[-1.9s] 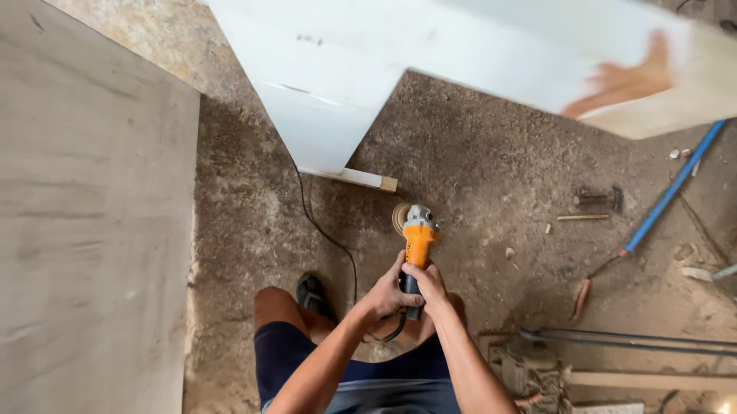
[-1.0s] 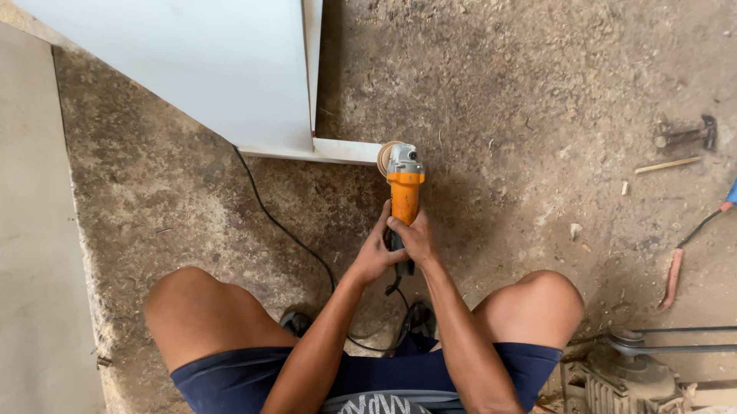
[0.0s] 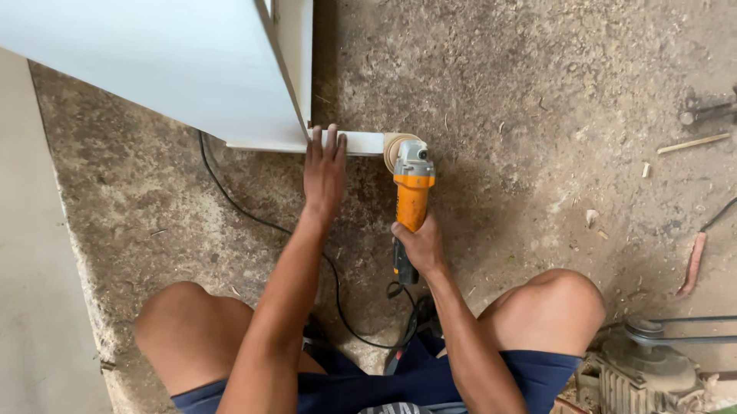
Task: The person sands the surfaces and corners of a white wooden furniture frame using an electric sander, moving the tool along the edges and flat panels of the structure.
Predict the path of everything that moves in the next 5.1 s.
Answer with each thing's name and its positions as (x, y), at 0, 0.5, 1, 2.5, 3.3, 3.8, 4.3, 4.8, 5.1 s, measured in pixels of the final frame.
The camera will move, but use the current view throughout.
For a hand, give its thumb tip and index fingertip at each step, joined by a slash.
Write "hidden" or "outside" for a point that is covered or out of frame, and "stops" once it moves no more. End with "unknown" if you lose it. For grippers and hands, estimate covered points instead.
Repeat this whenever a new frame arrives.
orange corded angle grinder with sanding disc: (412, 201) (401, 194) (395, 195) (400, 182) (404, 197) (417, 193) (408, 183) (400, 190) (406, 188)
right hand: (396, 223)/(404, 214) (385, 215)/(396, 203) (382, 219)/(395, 205) (386, 204)/(399, 193) (390, 215)/(404, 205) (400, 212)/(408, 206) (393, 204)/(404, 198) (385, 211)/(401, 200) (390, 208)/(402, 197)

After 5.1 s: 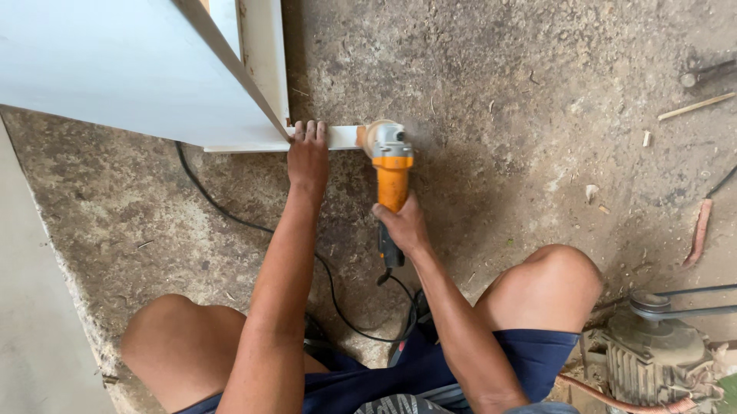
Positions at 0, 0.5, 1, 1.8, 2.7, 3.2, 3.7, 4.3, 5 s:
orange corded angle grinder with sanding disc: (393, 183) (385, 185) (418, 187) (401, 181) (475, 177) (599, 204) hidden hidden hidden
left hand: (318, 147)/(319, 120) (316, 145)/(318, 119) (329, 164)/(323, 134) (242, 129)/(128, 137) (444, 290)/(473, 249) outside unknown
right hand: (377, 206)/(389, 192) (372, 208)/(385, 194) (398, 208)/(406, 201) (383, 207)/(386, 206) (455, 177)/(444, 175) (583, 229)/(543, 225) unknown

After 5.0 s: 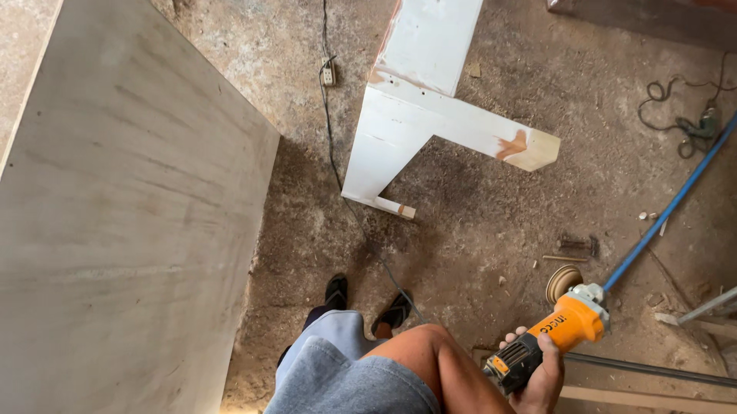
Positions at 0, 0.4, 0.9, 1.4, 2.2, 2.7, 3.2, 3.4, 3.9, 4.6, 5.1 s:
orange corded angle grinder with sanding disc: (556, 329) (553, 313) (514, 269) (434, 249) (415, 234) (449, 268) (573, 281) (604, 277) (616, 207) (592, 141) (572, 85)
left hand: (506, 372)/(512, 355) (555, 355)/(550, 329) (490, 307)/(482, 305) (406, 277)/(401, 271) (388, 255)/(387, 252) (423, 286)/(414, 262) (536, 171)/(534, 139) (531, 168)/(536, 138) (537, 176)/(546, 144) (545, 168)/(529, 156) (555, 212)/(543, 211)
right hand: (546, 336)/(527, 329) (547, 322)/(533, 311) (505, 273)/(499, 273) (426, 249)/(424, 251) (408, 232)/(407, 233) (442, 267)/(439, 269) (564, 289)/(557, 285) (595, 285)/(585, 281) (621, 226)/(598, 217) (623, 152)/(582, 160) (592, 98)/(556, 104)

